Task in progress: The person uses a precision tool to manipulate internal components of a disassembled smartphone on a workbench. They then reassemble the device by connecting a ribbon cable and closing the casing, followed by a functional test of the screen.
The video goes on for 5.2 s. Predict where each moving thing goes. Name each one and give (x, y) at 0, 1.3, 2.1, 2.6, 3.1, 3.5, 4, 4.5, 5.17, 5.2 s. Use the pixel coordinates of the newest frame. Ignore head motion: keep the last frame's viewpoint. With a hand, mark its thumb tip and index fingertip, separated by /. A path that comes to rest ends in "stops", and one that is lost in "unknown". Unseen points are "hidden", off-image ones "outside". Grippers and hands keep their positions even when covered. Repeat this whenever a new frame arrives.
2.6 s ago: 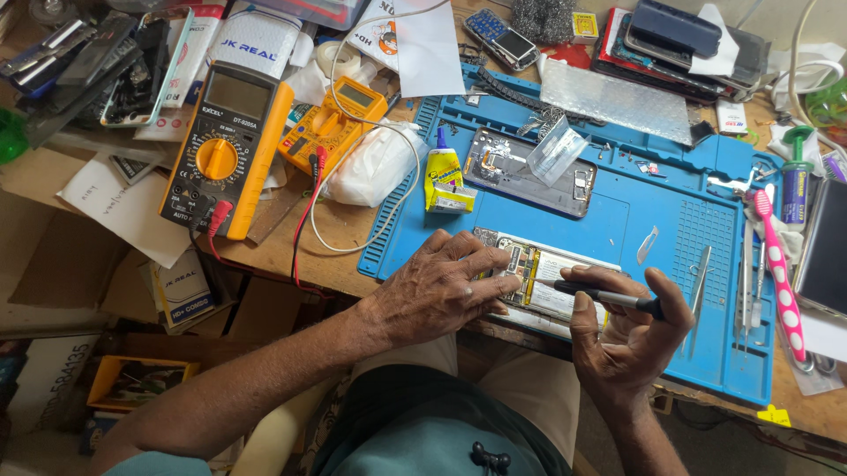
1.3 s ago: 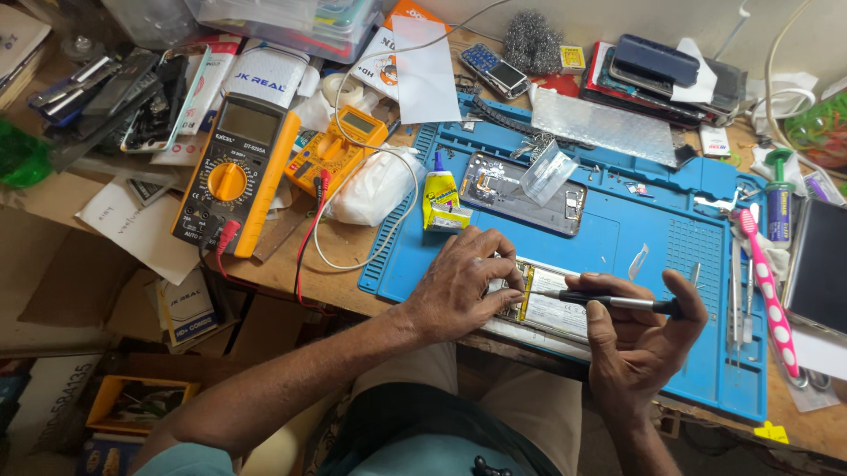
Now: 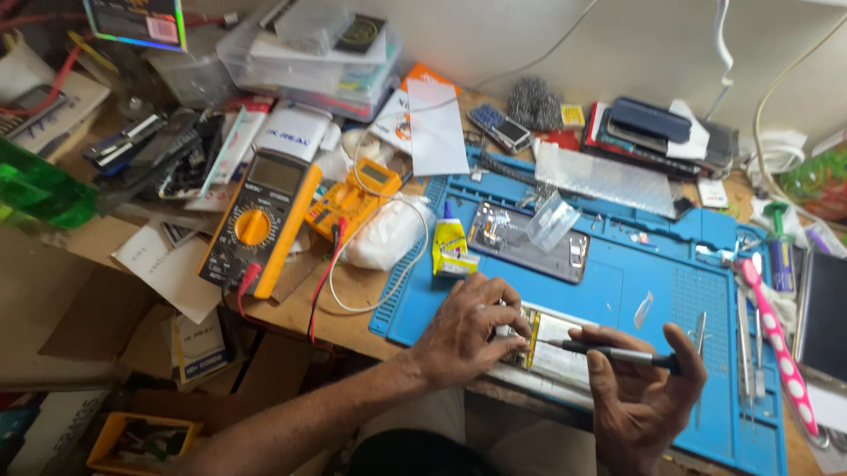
precision screwdriver: (611, 352) (602, 349) (568, 320) (567, 320) (568, 314) (566, 311) (556, 311) (568, 313) (607, 223) (596, 221)
left hand: (526, 348)/(523, 333) (494, 370)/(521, 337) (498, 370)/(519, 339) (499, 372)/(517, 338) (496, 377)/(519, 340) (494, 377)/(515, 340) (483, 359)/(513, 326) (472, 358)/(506, 336) (466, 369)/(502, 334) (466, 368)/(502, 332)
right hand: (594, 356)/(670, 326) (582, 353)/(643, 328) (547, 336)/(574, 289) (549, 334)/(566, 290) (536, 321)/(561, 279) (537, 322)/(560, 274) (541, 323)/(562, 268) (547, 325)/(572, 271) (589, 230)/(629, 179) (582, 224)/(619, 175)

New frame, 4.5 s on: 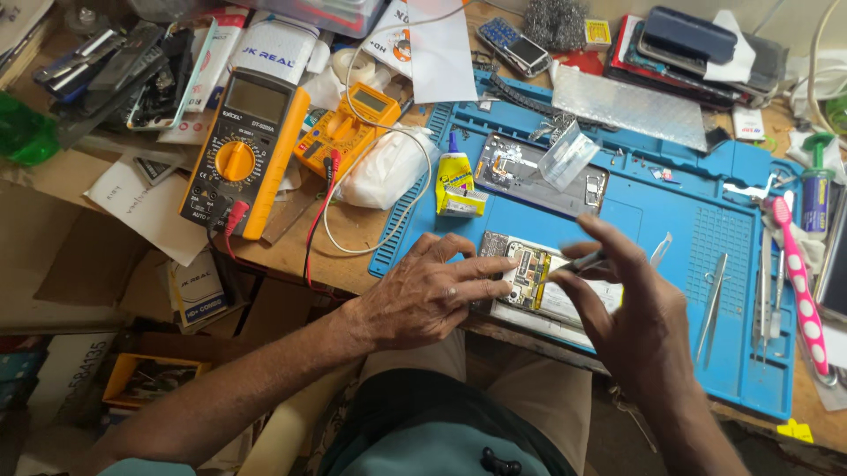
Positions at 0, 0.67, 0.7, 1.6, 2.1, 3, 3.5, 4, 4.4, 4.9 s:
precision screwdriver: (581, 263) (633, 161) (618, 158) (609, 189) (614, 200) (605, 272) (604, 272) (605, 273) (600, 300) (582, 290)
left hand: (474, 310)/(510, 287) (468, 322)/(508, 286) (468, 321)/(508, 283) (468, 273)/(491, 251) (531, 238)/(545, 189) (493, 319)/(518, 298) stops
right hand: (557, 276)/(589, 217) (610, 169)/(664, 107) (602, 163)/(651, 103) (611, 187)/(659, 141) (620, 196)/(661, 157) (595, 259)/(641, 223) (595, 261)/(639, 225) (596, 264)/(645, 227) (572, 297)/(624, 265) (563, 304)/(592, 256)

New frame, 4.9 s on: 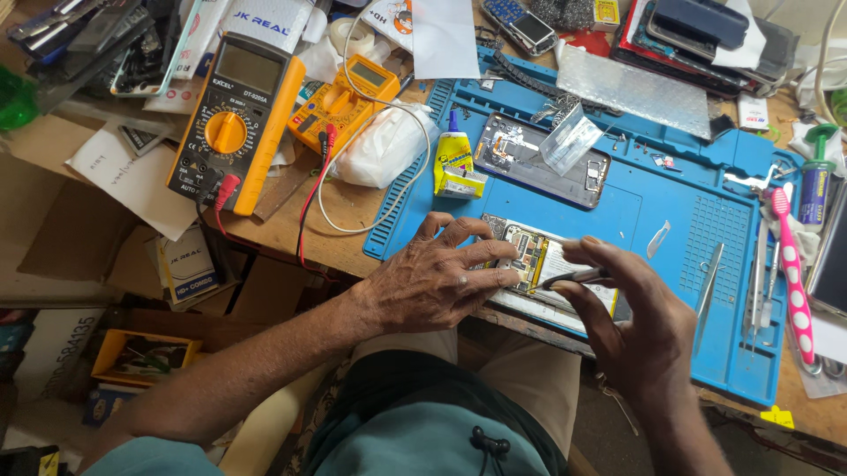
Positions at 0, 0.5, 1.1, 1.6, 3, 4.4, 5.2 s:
precision screwdriver: (580, 276) (570, 272) (567, 272) (692, 240) (577, 180) (553, 257) (531, 262)
left hand: (489, 301)/(517, 280) (488, 300)/(517, 278) (486, 302)/(517, 280) (485, 294)/(520, 235) (456, 241)/(465, 212) (473, 276)/(504, 250) (487, 284)/(517, 253)
right hand: (560, 290)/(592, 243) (546, 288)/(571, 240) (545, 289)/(569, 238) (663, 242)/(764, 204) (569, 182)/(620, 116) (536, 268)/(575, 219) (504, 269)/(516, 215)

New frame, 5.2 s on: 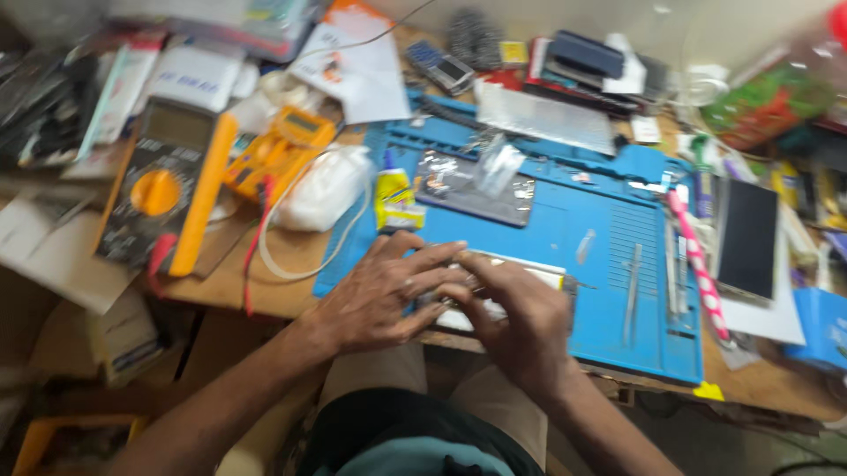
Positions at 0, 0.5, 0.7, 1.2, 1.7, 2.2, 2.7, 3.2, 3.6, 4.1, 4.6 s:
precision screwdriver: (476, 288) (485, 285) (488, 283) (496, 280) (492, 157) (506, 163) (521, 280) (511, 292) stops
left hand: (441, 314)/(465, 280) (438, 316)/(452, 282) (438, 323)/(460, 284) (439, 328)/(459, 285) (414, 290)/(426, 256) (416, 287)/(428, 258) (418, 290)/(429, 267) (417, 292)/(429, 272) (418, 293)/(429, 274) (421, 306)/(443, 285) (437, 318)/(449, 243)
right hand: (454, 297)/(456, 247) (450, 310)/(449, 257) (454, 314)/(454, 258) (484, 290)/(497, 241) (495, 155)/(516, 106) (507, 159)/(535, 108) (513, 286)/(557, 249) (503, 301)/(544, 267) (498, 303)/(530, 270) (498, 303)/(534, 271) (502, 299)/(540, 263)

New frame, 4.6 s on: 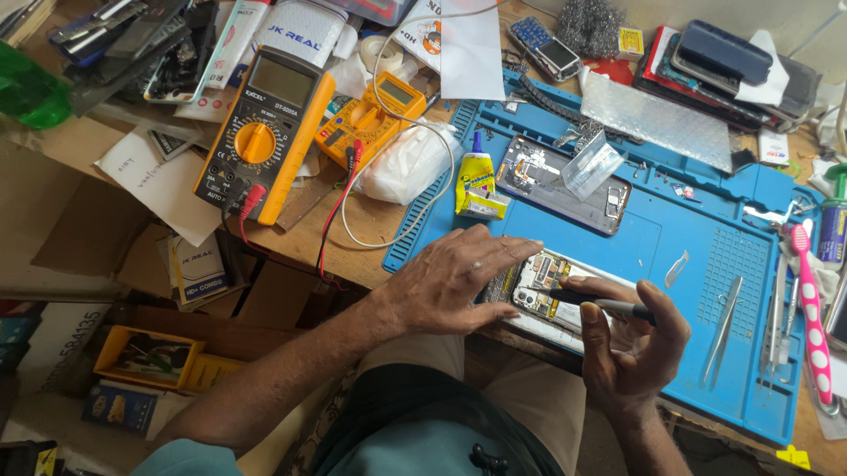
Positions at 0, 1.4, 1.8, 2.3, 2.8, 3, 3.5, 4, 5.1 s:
precision screwdriver: (598, 303) (549, 277) (552, 275) (543, 288) (761, 226) (744, 254) hidden hidden (713, 171)
small clear plastic bag: (593, 165) (593, 165) (593, 165) (593, 165) (593, 165) (593, 165) (592, 183) (647, 173) (647, 173)
left hand: (509, 316)/(537, 242) (512, 314)/(535, 233) (513, 316)/(533, 234) (505, 319)/(528, 240) (509, 322)/(536, 250) (500, 326)/(532, 259) (504, 292)/(511, 243) (461, 266)/(467, 233) (487, 290)/(496, 257)
right hand: (585, 310)/(643, 280) (544, 298)/(541, 249) (540, 295)/(550, 237) (527, 304)/(534, 242) (732, 249)/(845, 185) (723, 266)/(765, 212) (598, 168)/(583, 140) (703, 190)/(715, 184) (683, 190)/(781, 112)

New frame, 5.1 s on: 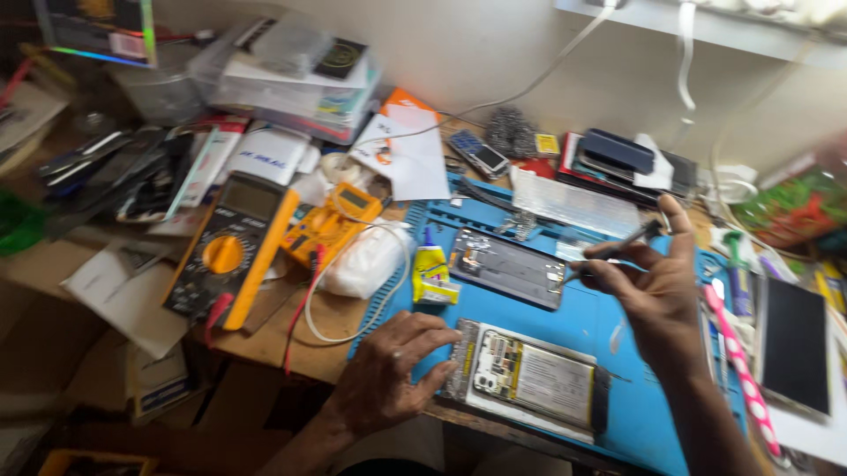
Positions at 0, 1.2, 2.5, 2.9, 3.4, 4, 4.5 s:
precision screwdriver: (619, 247) (577, 259) (549, 326) (558, 315) (555, 311) (556, 310) (513, 314)
left hand: (448, 367)/(453, 334) (441, 358)/(449, 331) (449, 370)/(458, 345) (464, 383)/(479, 341) (477, 379)/(486, 339) (475, 377)/(486, 340) (479, 403)/(484, 340)
right hand: (600, 264)/(657, 201) (554, 269)/(608, 219) (533, 333)/(584, 291) (542, 319)/(597, 280) (540, 316)/(590, 278) (542, 315)/(591, 278) (504, 328)/(520, 285)

